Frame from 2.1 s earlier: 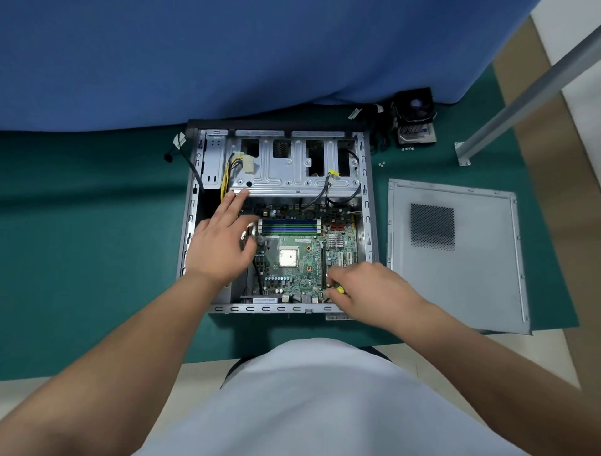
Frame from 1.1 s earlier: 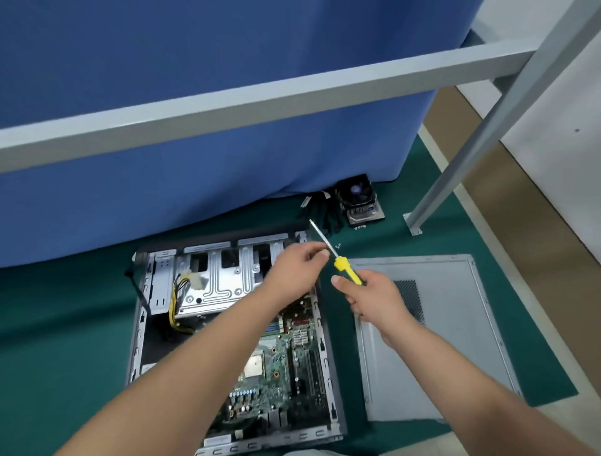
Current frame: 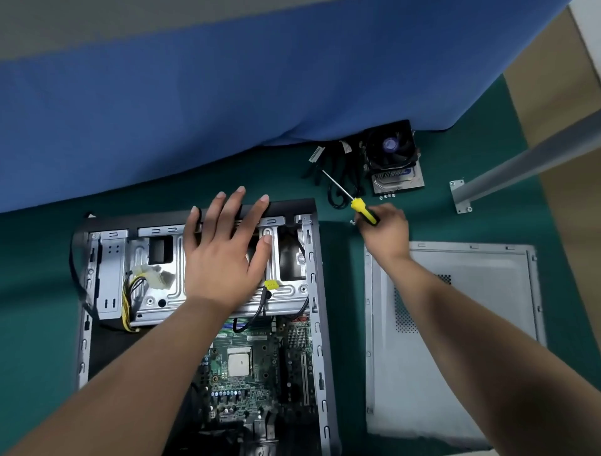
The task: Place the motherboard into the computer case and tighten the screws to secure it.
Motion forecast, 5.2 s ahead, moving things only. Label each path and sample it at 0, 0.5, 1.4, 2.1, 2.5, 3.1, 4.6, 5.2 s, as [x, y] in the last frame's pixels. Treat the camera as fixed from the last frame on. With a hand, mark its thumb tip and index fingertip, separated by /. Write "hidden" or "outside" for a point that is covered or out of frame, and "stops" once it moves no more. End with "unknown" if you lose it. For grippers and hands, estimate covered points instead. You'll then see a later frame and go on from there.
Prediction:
yellow and green screwdriver: [358, 204] [380, 211] [276, 370] [284, 361] [293, 363] [290, 366] outside outside
small silver screw: hidden hidden [264, 364] [215, 330] [223, 326] [222, 326] [269, 438] hidden
left hand: [260, 236]/[257, 199] [262, 237]/[259, 200] [238, 418]/[250, 398] [200, 345]/[208, 338] [208, 356]/[224, 337] [209, 358]/[212, 345] [195, 348]/[196, 306] [191, 345]/[195, 306]
right hand: [362, 217]/[368, 233] [366, 237]/[362, 240] [246, 404]/[256, 394] [331, 385]/[339, 350] [343, 381]/[354, 350] [341, 379]/[350, 355] outside/[310, 427] outside/[303, 441]

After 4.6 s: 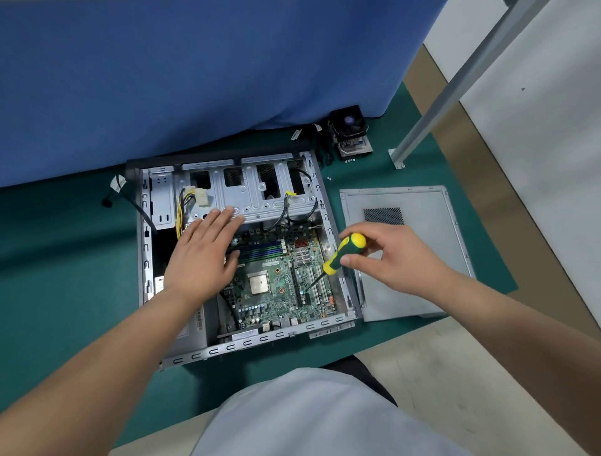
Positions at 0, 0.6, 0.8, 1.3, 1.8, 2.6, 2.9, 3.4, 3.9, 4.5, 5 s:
yellow and green screwdriver: [332, 266] [334, 298] [334, 298] [334, 299] [334, 302] [332, 306] stops
right hand: [342, 260]/[341, 240] [334, 302]/[331, 281] [335, 302]/[331, 282] [334, 302]/[331, 282] [331, 308]/[333, 289] [326, 299]/[335, 288] [347, 311]/[333, 300] [336, 302]/[336, 291] [329, 301]/[334, 292] [334, 306]/[338, 296] [344, 313]/[333, 299]

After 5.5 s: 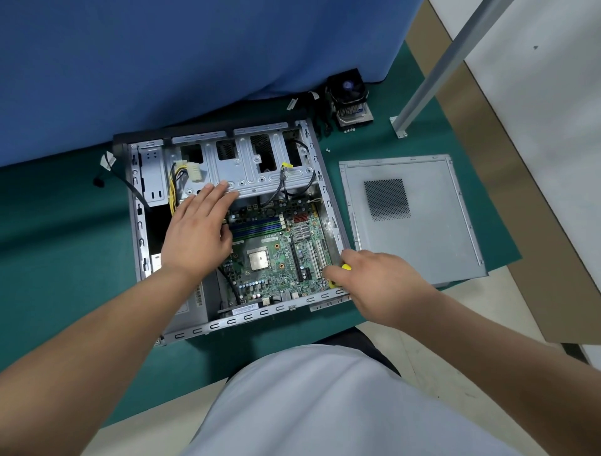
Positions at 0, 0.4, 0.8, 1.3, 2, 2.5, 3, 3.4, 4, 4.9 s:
yellow and green screwdriver: [336, 279] [335, 273] [333, 275] [331, 281] [329, 279] [332, 281] [332, 280] [332, 216] [340, 168] [336, 147]
left hand: [223, 226]/[230, 189] [223, 227]/[230, 189] [223, 227]/[230, 190] [223, 226]/[230, 189] [223, 226]/[230, 189] [223, 226]/[230, 190] [228, 226]/[231, 190] [277, 227]/[282, 222] [310, 131]/[311, 132] [271, 154]/[266, 126]
right hand: [355, 284]/[336, 272] [352, 285]/[334, 274] [346, 289]/[334, 273] [338, 281]/[336, 268] [338, 279]/[335, 271] [350, 279]/[335, 263] [339, 275]/[340, 266] [352, 227]/[362, 216] [330, 176]/[335, 189] [332, 152]/[335, 155]

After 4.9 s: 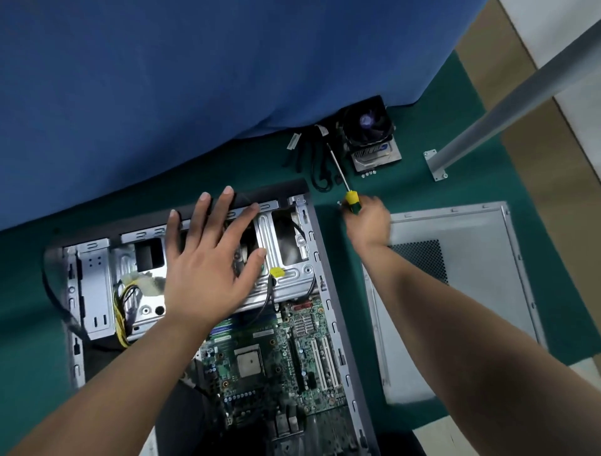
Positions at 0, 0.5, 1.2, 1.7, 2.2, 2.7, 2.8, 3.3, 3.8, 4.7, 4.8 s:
yellow and green screwdriver: [351, 196] [365, 209] [304, 375] [303, 399] [294, 394] [298, 376] [297, 377] [292, 382] [319, 363] [304, 355] [301, 356]
small silver screw: [339, 203] [324, 251] [291, 362] [290, 376] [224, 332] [225, 326] [226, 326] [225, 327] [249, 319] hidden hidden
left hand: [256, 247]/[248, 206] [258, 248]/[249, 205] [276, 399]/[284, 399] [262, 421]/[268, 408] [206, 365]/[211, 362] [212, 368]/[220, 345] [212, 369]/[221, 343] [215, 366]/[227, 350] [202, 358]/[216, 346] [186, 349]/[187, 309] [185, 350]/[187, 309]
right hand: [345, 204]/[349, 206] [355, 222]/[353, 224] [271, 414]/[290, 391] [279, 435]/[284, 410] [325, 416]/[325, 379] [344, 391]/[350, 362] [343, 393]/[350, 363] [334, 391]/[341, 366] [365, 370]/[377, 351] [308, 353]/[316, 324] [305, 353]/[312, 324]

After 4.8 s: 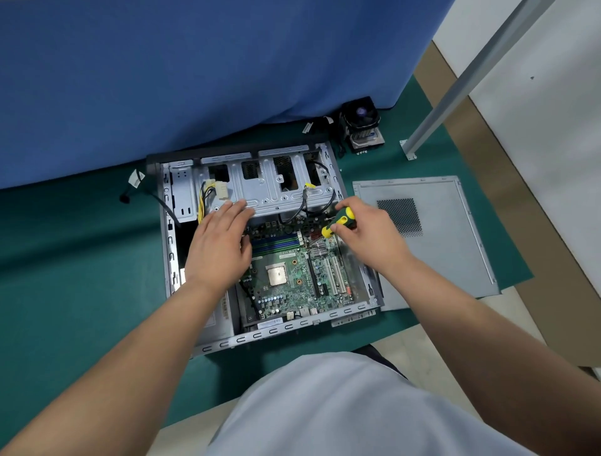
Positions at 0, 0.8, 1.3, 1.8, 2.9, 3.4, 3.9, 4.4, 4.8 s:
yellow and green screwdriver: [330, 229] [315, 228] [313, 226] hidden [316, 230] stops
left hand: [244, 237]/[247, 208] [240, 237]/[247, 208] [240, 238]/[247, 208] [241, 238]/[248, 208] [278, 294]/[296, 267] stops
right hand: [333, 225]/[337, 208] [317, 222]/[308, 197] [313, 216]/[311, 200] [306, 222]/[310, 204] [311, 219]/[315, 210] [304, 218]/[325, 211] [302, 214]/[332, 219] [307, 213]/[333, 215] [325, 222]/[316, 218]

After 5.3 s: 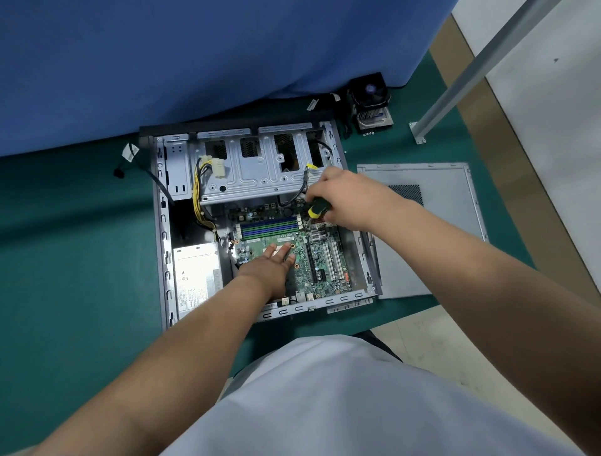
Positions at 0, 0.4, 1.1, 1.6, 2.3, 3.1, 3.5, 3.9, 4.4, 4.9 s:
yellow and green screwdriver: [315, 212] [315, 214] [316, 214] [316, 213] [319, 213] [319, 212] [328, 209] [325, 212] [355, 171] [367, 143]
left hand: [274, 282]/[292, 252] [274, 282]/[293, 252] [274, 282]/[293, 252] [274, 282]/[293, 252] [273, 281]/[293, 252] [276, 281]/[294, 252] [302, 262]/[300, 246] [314, 201]/[320, 207] [345, 141]/[345, 153] [283, 153]/[276, 121]
right hand: [327, 212]/[311, 200] [300, 203]/[333, 204] [321, 212]/[313, 202] [322, 211]/[317, 193] [321, 201]/[328, 191] [320, 198]/[327, 191] [335, 191]/[339, 187] [349, 217]/[352, 209] [345, 182]/[349, 188] [354, 151]/[354, 154]

